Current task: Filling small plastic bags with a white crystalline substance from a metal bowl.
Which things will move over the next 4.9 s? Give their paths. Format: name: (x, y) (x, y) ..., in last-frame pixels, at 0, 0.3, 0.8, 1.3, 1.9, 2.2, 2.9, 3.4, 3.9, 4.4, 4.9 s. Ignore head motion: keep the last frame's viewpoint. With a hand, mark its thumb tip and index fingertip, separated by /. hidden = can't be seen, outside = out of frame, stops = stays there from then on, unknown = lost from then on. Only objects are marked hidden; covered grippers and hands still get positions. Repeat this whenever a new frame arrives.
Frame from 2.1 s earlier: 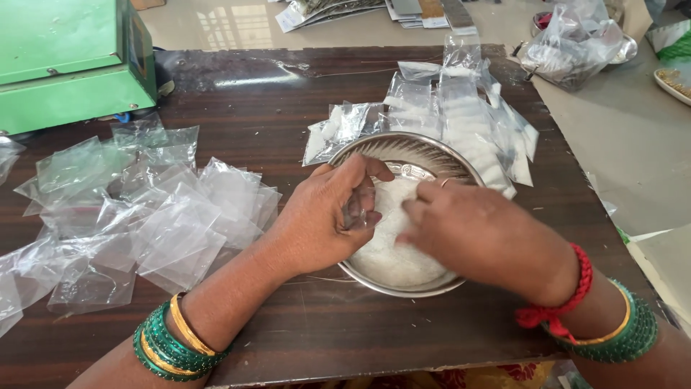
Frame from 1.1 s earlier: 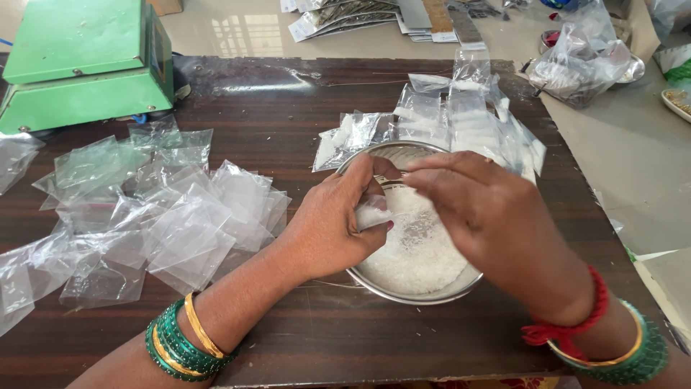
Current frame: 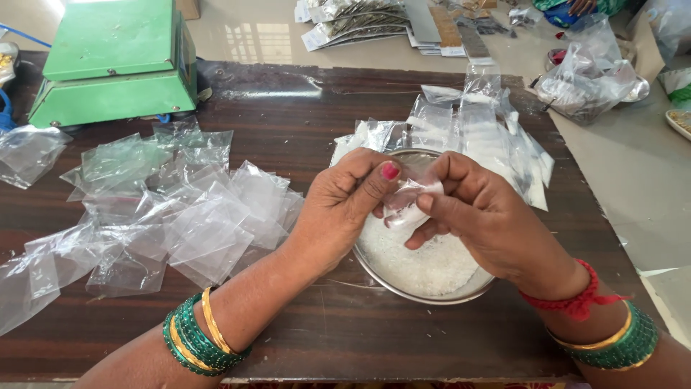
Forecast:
small clear plastic bag: (408, 205) (422, 186) (444, 190) (426, 183) (409, 187) (423, 195) (339, 109) (348, 150) (348, 138) stops
small clear plastic bag: hidden hidden hidden hidden hidden hidden hidden hidden hidden (216, 223) (410, 184)
left hand: (392, 172)/(405, 180) (394, 181)/(399, 173) (377, 179)/(372, 146) (410, 200)/(387, 156) (410, 191)/(400, 173) (399, 189)/(397, 182) (325, 97)/(317, 94) (341, 149)/(345, 135) (242, 231)/(215, 201) (215, 212)/(214, 204) (402, 176)/(400, 187)
right hand: (423, 199)/(417, 193) (433, 181)/(426, 173) (469, 182)/(457, 169) (453, 180)/(447, 176) (427, 202)/(417, 194) (431, 202)/(422, 189) (440, 184)/(433, 174) (440, 189)/(433, 180) (439, 195)/(433, 184) (437, 193)/(432, 181) (440, 197)/(435, 195)

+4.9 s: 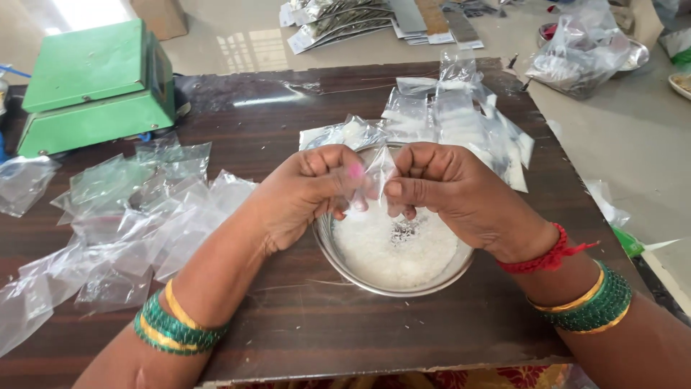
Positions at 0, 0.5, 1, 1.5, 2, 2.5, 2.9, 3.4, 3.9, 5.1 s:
small clear plastic bag: (369, 176) (367, 164) (354, 232) (348, 222) (338, 198) (342, 203) (349, 198) (346, 199) (353, 195) (357, 168)
left hand: (360, 170)/(362, 180) (363, 178)/(365, 187) (369, 237)/(368, 234) (356, 221)/(358, 183) (354, 197)/(347, 160) (361, 224)/(376, 167) (360, 218)/(367, 174) (365, 212)/(374, 177) (371, 215)/(366, 181) (354, 179)/(340, 176)
right hand: (398, 186)/(395, 184) (395, 180)/(394, 164) (384, 232)/(374, 224) (393, 260)/(390, 255) (379, 227)/(357, 209) (392, 233)/(349, 215) (428, 203)/(409, 200) (393, 266)/(377, 255) (396, 197)/(375, 177) (388, 189)/(400, 160)

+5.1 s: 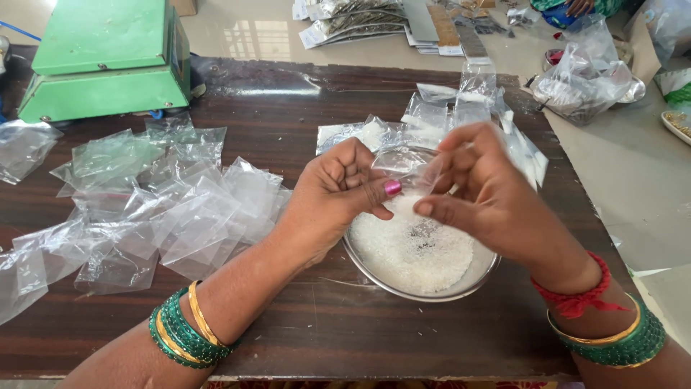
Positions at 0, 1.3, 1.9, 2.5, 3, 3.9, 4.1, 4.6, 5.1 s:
small clear plastic bag: (406, 173) (427, 210) (339, 97) (351, 129) stops
small clear plastic bag: hidden hidden hidden hidden (259, 211) (398, 178) (413, 177) (390, 222) (386, 215)
left hand: (391, 183)/(376, 178) (410, 218)/(396, 216) (324, 102)/(315, 100) (251, 253)/(236, 218) (246, 204)/(243, 195) (394, 193)/(391, 195) (401, 204)/(376, 212) (389, 218)/(393, 218) (380, 202)/(373, 207)
right hand: (426, 197)/(439, 168) (432, 187)/(420, 185) (462, 167)/(452, 157) (457, 174)/(449, 163) (441, 185)/(435, 170) (439, 183)/(436, 184) (433, 184)/(431, 160) (415, 229)/(397, 217) (426, 241)/(418, 238)

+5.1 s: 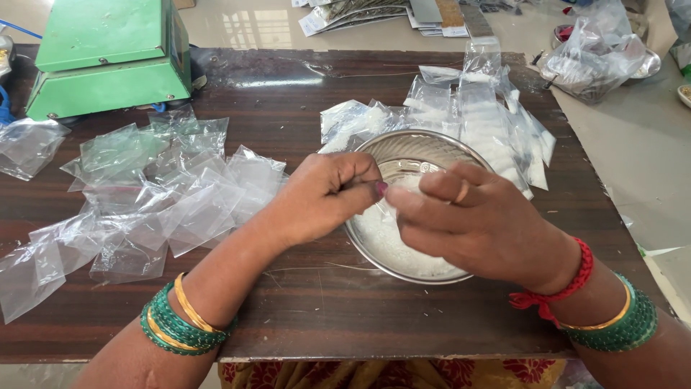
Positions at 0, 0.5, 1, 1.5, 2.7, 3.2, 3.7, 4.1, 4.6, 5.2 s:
small clear plastic bag: (382, 205) (398, 191) (382, 202) (383, 207) (379, 199) (374, 193) (379, 193) (383, 199) stops
left hand: (377, 193)/(370, 198) (408, 248)/(408, 158) (387, 217)/(398, 181) (379, 215)/(407, 170) (383, 212)/(397, 163) (401, 203)/(400, 158) (403, 218)/(404, 169) (401, 223)/(398, 175) (389, 226)/(405, 172) (398, 229)/(400, 171)
right hand: (421, 230)/(413, 227) (414, 216)/(393, 203) (413, 230)/(386, 213) (416, 230)/(407, 211) (435, 214)/(421, 196) (418, 267)/(394, 251) (431, 218)/(421, 205) (418, 207)/(397, 187) (418, 263)/(400, 249) (422, 205)/(405, 187)

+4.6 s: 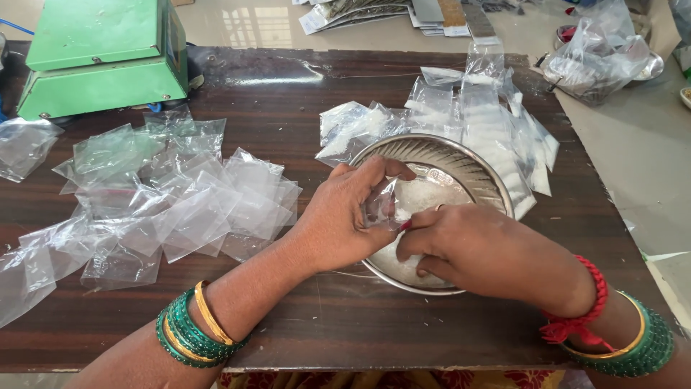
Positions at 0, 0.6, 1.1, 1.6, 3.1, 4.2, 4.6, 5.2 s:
small clear plastic bag: (381, 205) (384, 207) (382, 204) (407, 189) (347, 77) (353, 107) stops
small clear plastic bag: hidden hidden hidden hidden hidden (266, 202) (402, 190) (393, 203)
left hand: (390, 232)/(407, 178) (398, 235)/(402, 177) (410, 236)/(396, 179) (395, 197)/(400, 176) (335, 84)/(327, 79) (279, 206)/(270, 202) (402, 171)/(404, 182) (403, 216)/(363, 217)
right hand: (419, 270)/(400, 256) (425, 213)/(409, 195) (425, 218)/(412, 205) (433, 198)/(437, 192) (454, 197)/(436, 189) (446, 194)/(426, 184) (438, 200)/(429, 183) (425, 198)/(395, 192)

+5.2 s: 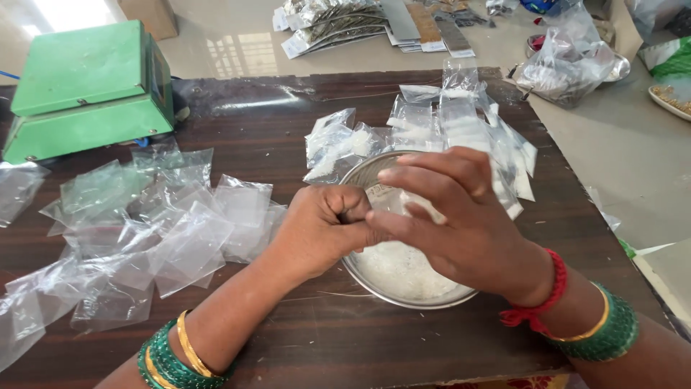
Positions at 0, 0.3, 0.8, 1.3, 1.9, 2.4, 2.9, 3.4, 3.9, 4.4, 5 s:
small clear plastic bag: (373, 221) (370, 226) (379, 218) (369, 230) (362, 210) (357, 213) (359, 215) (358, 218) (366, 214) (384, 195) (390, 199)
left hand: (385, 232)/(346, 237) (375, 209)/(368, 213) (373, 213)/(366, 213) (372, 247)/(397, 178) (371, 227)/(379, 172) (364, 237)/(375, 181) (367, 240)/(374, 182) (368, 242)/(374, 184) (371, 241)/(371, 183) (365, 212)/(372, 188) (365, 208)/(368, 204)
right hand: (402, 214)/(370, 214) (395, 234)/(391, 224) (398, 247)/(393, 229) (410, 249)/(366, 240) (408, 269)/(378, 249) (409, 256)/(398, 249) (412, 198)/(399, 180) (424, 258)/(411, 249) (410, 208)/(371, 190) (413, 209)/(414, 202) (413, 194)/(404, 138)

